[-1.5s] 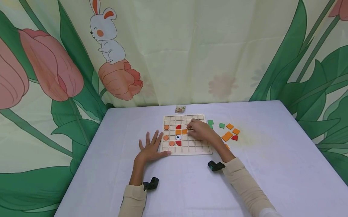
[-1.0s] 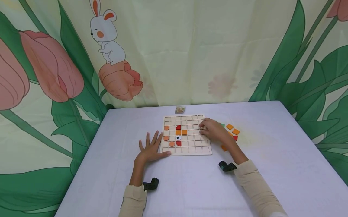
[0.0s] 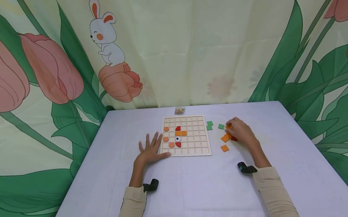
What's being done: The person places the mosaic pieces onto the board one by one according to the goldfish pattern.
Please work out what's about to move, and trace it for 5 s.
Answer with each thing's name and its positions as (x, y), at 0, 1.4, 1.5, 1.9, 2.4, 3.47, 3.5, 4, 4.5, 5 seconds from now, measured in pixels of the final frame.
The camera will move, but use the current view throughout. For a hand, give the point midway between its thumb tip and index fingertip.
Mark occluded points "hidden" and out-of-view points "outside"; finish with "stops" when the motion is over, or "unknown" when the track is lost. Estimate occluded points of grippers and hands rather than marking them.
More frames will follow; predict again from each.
orange square tile: (229, 127) (226, 128) (225, 128) (221, 127) (211, 129) (188, 137) (188, 137) (184, 138) stops
right hand: (229, 129) (229, 129) (228, 129) (224, 129) (213, 130) (189, 138) stops

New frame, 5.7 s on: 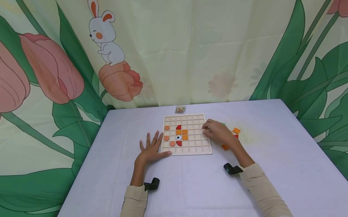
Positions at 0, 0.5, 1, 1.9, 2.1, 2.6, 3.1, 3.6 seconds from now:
right hand: (205, 131) (223, 130) (234, 131) (238, 132) stops

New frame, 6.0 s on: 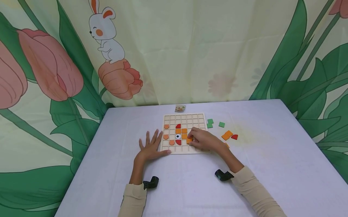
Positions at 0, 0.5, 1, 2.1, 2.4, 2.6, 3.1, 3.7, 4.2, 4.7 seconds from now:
right hand: (191, 142) (186, 143) (186, 144) (187, 143) (191, 141) (195, 139) (208, 135) (224, 133) (227, 138) (226, 138)

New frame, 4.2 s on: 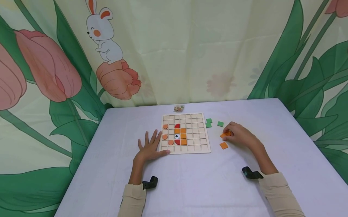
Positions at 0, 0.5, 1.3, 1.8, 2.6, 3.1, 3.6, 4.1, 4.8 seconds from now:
orange square tile: (223, 136) (223, 135) (215, 133) (203, 132) (192, 131) (190, 131) stops
right hand: (226, 138) (225, 138) (218, 135) (205, 133) (194, 132) (191, 132) (190, 132) (190, 132) (194, 131)

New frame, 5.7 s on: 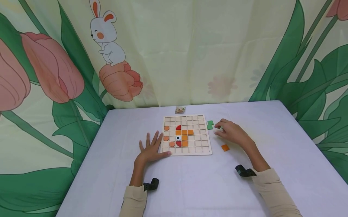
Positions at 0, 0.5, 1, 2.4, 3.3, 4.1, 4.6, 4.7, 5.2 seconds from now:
orange square tile: (230, 135) (230, 135) (229, 135) (209, 135) (195, 137) (191, 137) stops
right hand: (217, 132) (230, 136) (232, 137) (212, 136) (197, 139) (193, 139) (193, 139) (193, 139) (199, 139)

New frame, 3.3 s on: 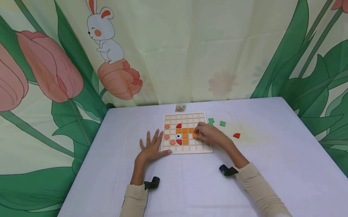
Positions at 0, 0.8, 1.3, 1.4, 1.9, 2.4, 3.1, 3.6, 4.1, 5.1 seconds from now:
orange square tile: (226, 146) (226, 146) (226, 146) (226, 146) (226, 146) (226, 146) (225, 144) (225, 143) (225, 143) (211, 141)
right hand: (197, 137) (193, 137) (193, 137) (193, 137) (200, 137) (212, 138) (224, 145) (225, 146) (226, 144) (212, 143)

